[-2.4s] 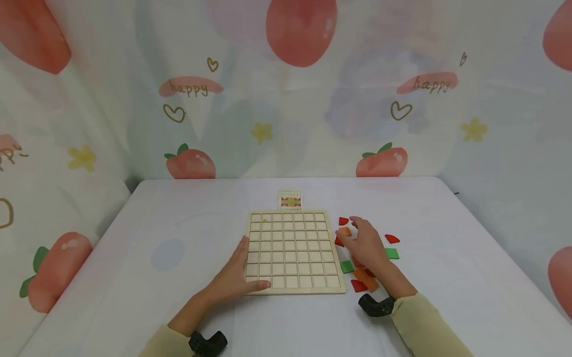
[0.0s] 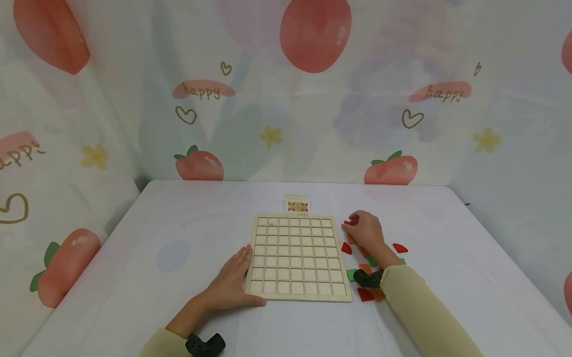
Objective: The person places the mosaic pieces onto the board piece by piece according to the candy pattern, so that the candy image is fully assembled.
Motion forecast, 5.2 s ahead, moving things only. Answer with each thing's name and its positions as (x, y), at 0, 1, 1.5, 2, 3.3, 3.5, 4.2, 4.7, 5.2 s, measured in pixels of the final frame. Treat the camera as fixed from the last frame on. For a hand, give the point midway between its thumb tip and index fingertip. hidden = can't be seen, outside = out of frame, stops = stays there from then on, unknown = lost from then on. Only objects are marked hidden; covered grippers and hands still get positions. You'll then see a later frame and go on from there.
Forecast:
red quarter-circle tile: (348, 223) (348, 224) (342, 228) (337, 236) (330, 240) stops
right hand: (356, 222) (358, 223) (353, 226) (346, 235) (340, 239) (340, 239) (340, 239) (340, 240) (347, 239)

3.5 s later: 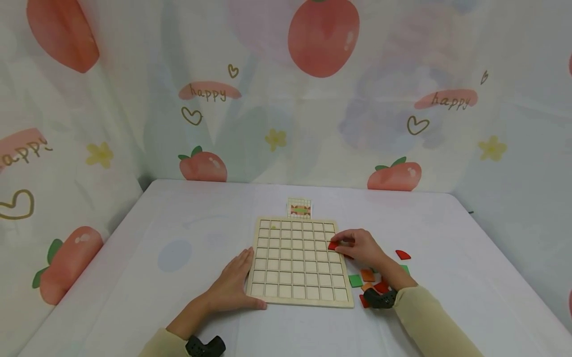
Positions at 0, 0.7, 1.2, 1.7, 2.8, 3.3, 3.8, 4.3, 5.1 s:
right hand: (343, 244) (343, 244) (342, 244) (349, 244) (365, 242) (363, 243) (363, 243) (363, 243) (359, 245)

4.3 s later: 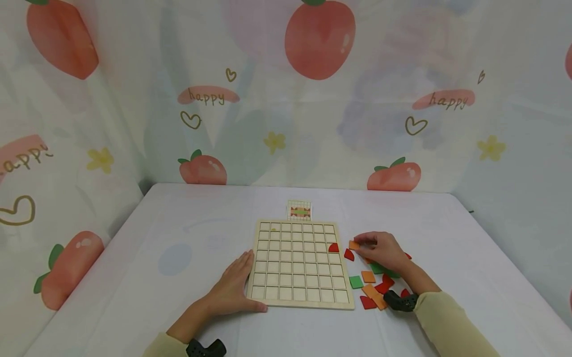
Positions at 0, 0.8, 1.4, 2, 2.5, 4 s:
orange square tile: (354, 245) (349, 248) (343, 254) (337, 257) stops
right hand: (363, 243) (359, 246) (351, 252) (345, 256) (345, 256) (357, 249)

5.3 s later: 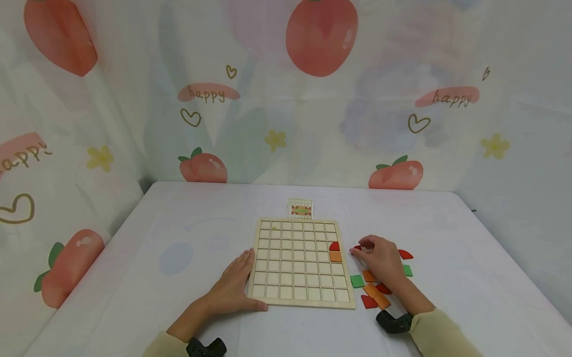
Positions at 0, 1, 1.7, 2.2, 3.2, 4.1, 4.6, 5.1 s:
red quarter-circle tile: (357, 248) (357, 247) (340, 256) (337, 265) stops
right hand: (364, 247) (363, 247) (348, 256) (344, 266) (345, 267) (357, 256) (372, 253) (392, 250)

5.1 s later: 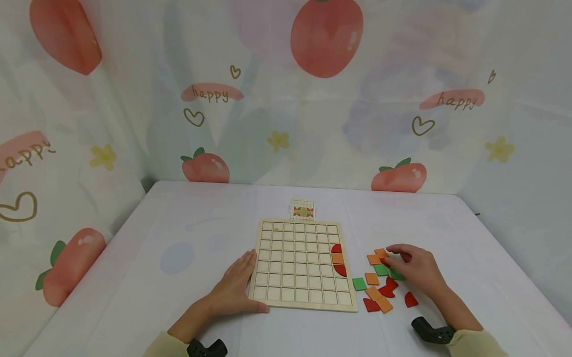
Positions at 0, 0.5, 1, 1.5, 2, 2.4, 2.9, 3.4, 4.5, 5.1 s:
red quarter-circle tile: (407, 258) (407, 258) (407, 258) (408, 257) (403, 253) (387, 248) (364, 245) (348, 245) (330, 247) (327, 247)
right hand: (394, 253) (411, 253) (413, 255) (413, 256) (407, 252) (392, 246) (369, 242) (353, 242) (334, 245) (333, 244)

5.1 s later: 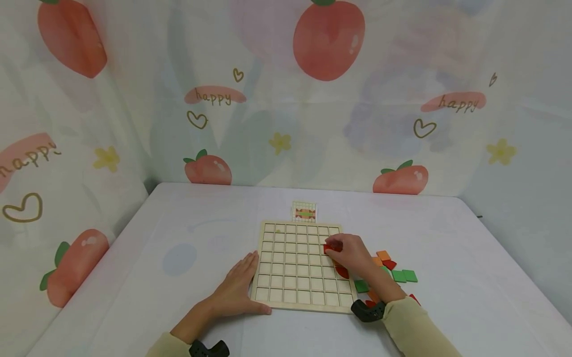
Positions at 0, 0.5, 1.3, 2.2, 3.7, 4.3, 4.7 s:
right hand: (335, 246) (333, 247) (332, 247) (357, 246) (408, 267) (417, 274) (418, 275)

